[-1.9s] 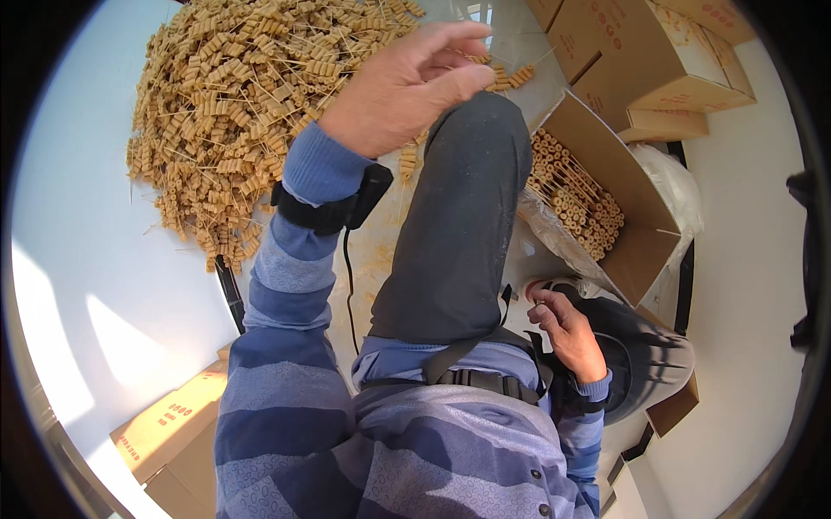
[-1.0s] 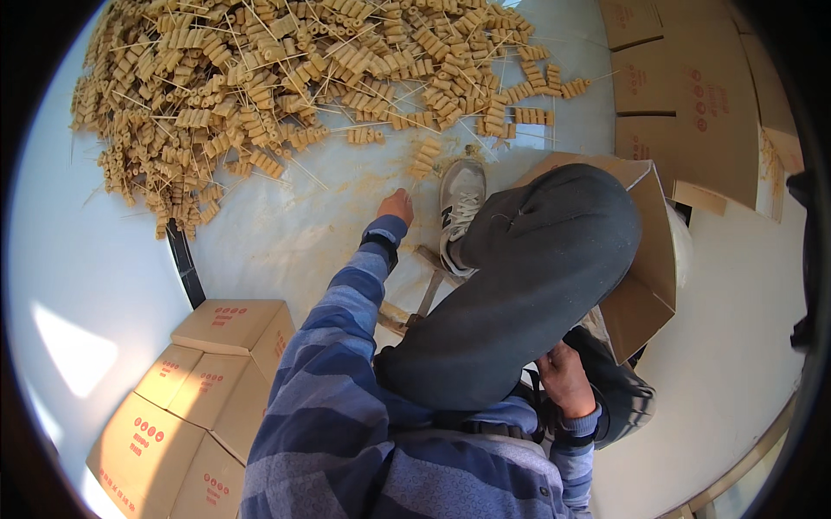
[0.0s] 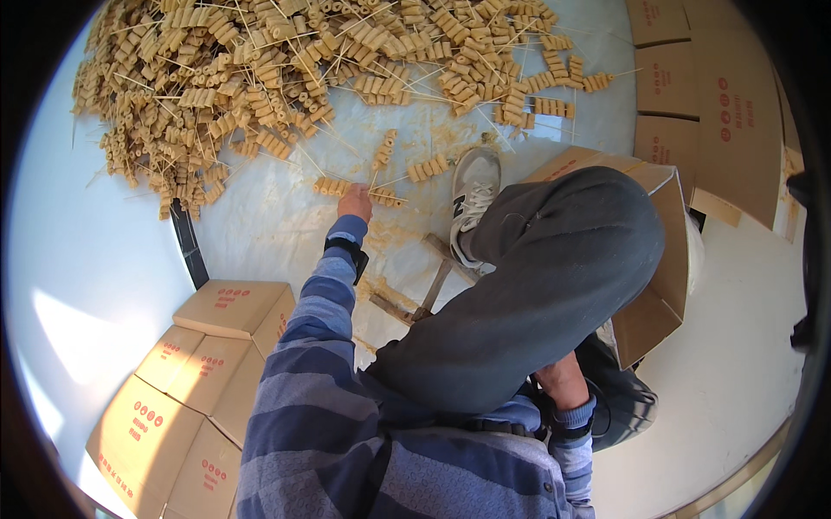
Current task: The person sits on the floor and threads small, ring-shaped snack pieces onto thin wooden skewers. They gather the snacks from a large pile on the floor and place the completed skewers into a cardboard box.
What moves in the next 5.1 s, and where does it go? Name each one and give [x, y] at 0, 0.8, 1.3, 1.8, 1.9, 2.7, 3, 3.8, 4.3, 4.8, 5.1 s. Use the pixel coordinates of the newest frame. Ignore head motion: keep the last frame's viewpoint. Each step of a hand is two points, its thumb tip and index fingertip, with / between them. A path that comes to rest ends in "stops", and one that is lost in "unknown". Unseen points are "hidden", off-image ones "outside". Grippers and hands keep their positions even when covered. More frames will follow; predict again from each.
bunch of snack-roll skewers: hidden [338, 151] [329, 129] [546, 213] [578, 222] [615, 220] [614, 228] [590, 232] [572, 231] [599, 243] [584, 296]
bunch of snack-roll skewers: [408, 183] [408, 183] [408, 183] [408, 183] [408, 183] [416, 201] [398, 226] [382, 270] [345, 270] [285, 295] [411, 148]
single snack-roll skewer: [332, 187] hidden hidden [330, 205] [330, 205] [330, 205] [327, 193] [376, 218] stops
left hand: [363, 188]/[363, 185] [345, 129]/[347, 143] [365, 172]/[372, 177] [502, 370]/[512, 370] [487, 358]/[502, 359] [392, 192]/[388, 191] [378, 205]/[370, 211] [365, 256]/[364, 252] [390, 251]/[385, 244] [372, 215]/[382, 233] [463, 309]/[493, 302]
right hand: [528, 354]/[528, 337] [525, 358]/[523, 342] [619, 331]/[612, 314] [480, 318]/[445, 317] [503, 312]/[459, 307] [566, 293]/[502, 274] [560, 301]/[499, 283] [537, 303]/[480, 288] [534, 311]/[480, 292] [528, 296]/[482, 287] [512, 358]/[466, 338]

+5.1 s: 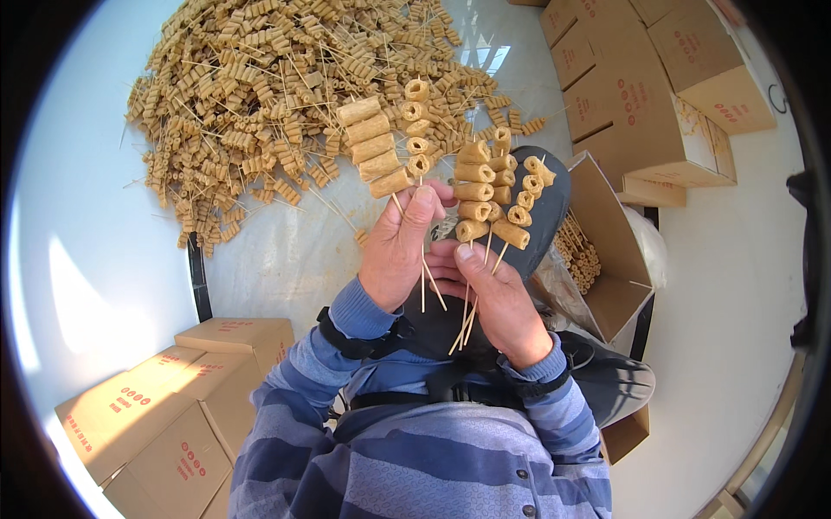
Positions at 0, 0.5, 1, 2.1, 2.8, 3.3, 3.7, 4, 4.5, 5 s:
bunch of snack-roll skewers: [499, 195] [614, 260] [604, 275] [606, 273] [585, 281] [604, 279] [601, 263] [602, 265] [602, 273] [596, 277]
bunch of snack-roll skewers: [392, 143] [511, 163] [489, 188] [482, 211] [503, 255] [493, 236] [500, 241] [504, 255] [499, 253] [493, 239]
left hand: [420, 188]/[442, 205] [563, 271]/[555, 237] [523, 183]/[577, 179] [520, 180]/[544, 172] [538, 239]/[573, 229] [508, 204]/[551, 228] [511, 209]/[555, 227] [521, 227]/[566, 240] [539, 242]/[586, 266] [534, 230]/[570, 241]
right hand: [465, 247]/[433, 250] [560, 303]/[532, 314] [563, 321]/[530, 321] [579, 320]/[536, 302] [557, 328]/[514, 356] [572, 317]/[536, 309] [567, 310]/[550, 309] [565, 307]/[544, 322] [569, 311]/[543, 333] [560, 325]/[538, 324]

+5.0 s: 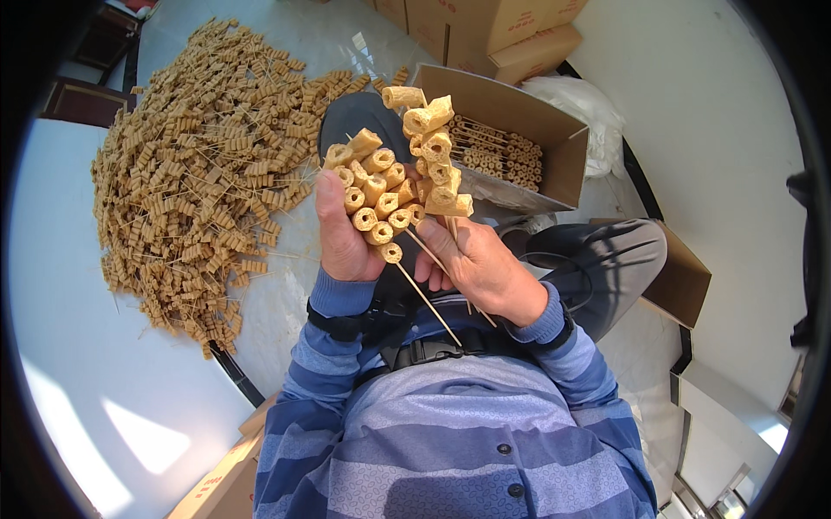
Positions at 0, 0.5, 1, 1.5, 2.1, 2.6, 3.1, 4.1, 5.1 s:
bunch of snack-roll skewers: [434, 156] [445, 151] [425, 172] [448, 160] [440, 114] [448, 119] [445, 146] [431, 181] [421, 180]
bunch of snack-roll skewers: [371, 195] [373, 198] [375, 208] [378, 208] [378, 186] [368, 180] [361, 194] [348, 203] [360, 202]
left hand: [305, 172]/[375, 149] [306, 171]/[377, 149] [304, 179]/[392, 152] [314, 175]/[388, 152] [333, 153]/[377, 133] [323, 153]/[371, 139] [305, 161]/[369, 129] [289, 183]/[357, 141] [295, 177]/[378, 140]
right hand: [421, 224]/[418, 237] [432, 224]/[421, 240] [419, 240]/[414, 257] [424, 232]/[422, 265] [445, 204]/[437, 185] [459, 174]/[425, 209] [461, 190]/[435, 222] [455, 224]/[434, 266] [436, 215]/[437, 234]

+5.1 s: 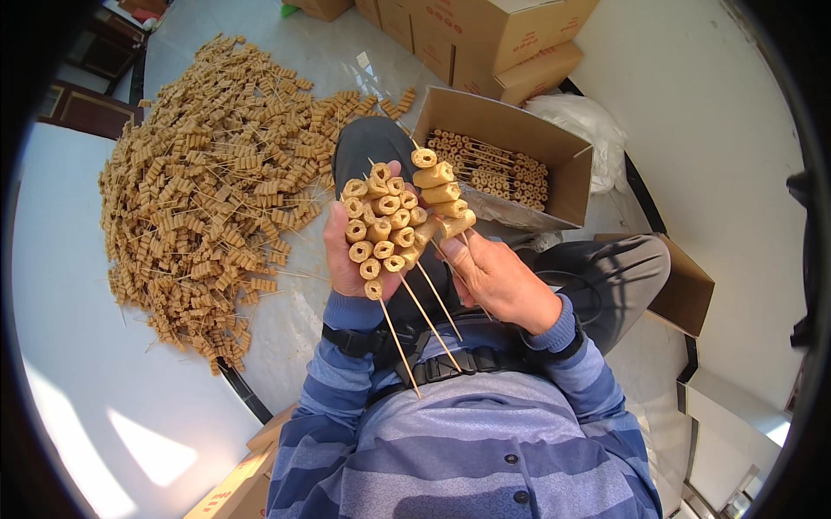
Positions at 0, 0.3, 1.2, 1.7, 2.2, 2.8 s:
bunch of snack-roll skewers: [436, 205] [433, 202] [433, 220] [430, 178] [437, 193] [456, 218]
bunch of snack-roll skewers: [378, 227] [377, 227] [389, 229] [406, 213] [418, 214] [430, 216]
left hand: [314, 201]/[394, 166] [317, 202]/[398, 168] [317, 203]/[417, 166] [372, 198]/[423, 167] [410, 228]/[444, 167] [427, 231]/[460, 169]
right hand: [451, 239]/[451, 257] [456, 239]/[461, 228] [445, 259]/[441, 253] [399, 272]/[429, 182] [405, 295]/[443, 163] [422, 279]/[440, 163]

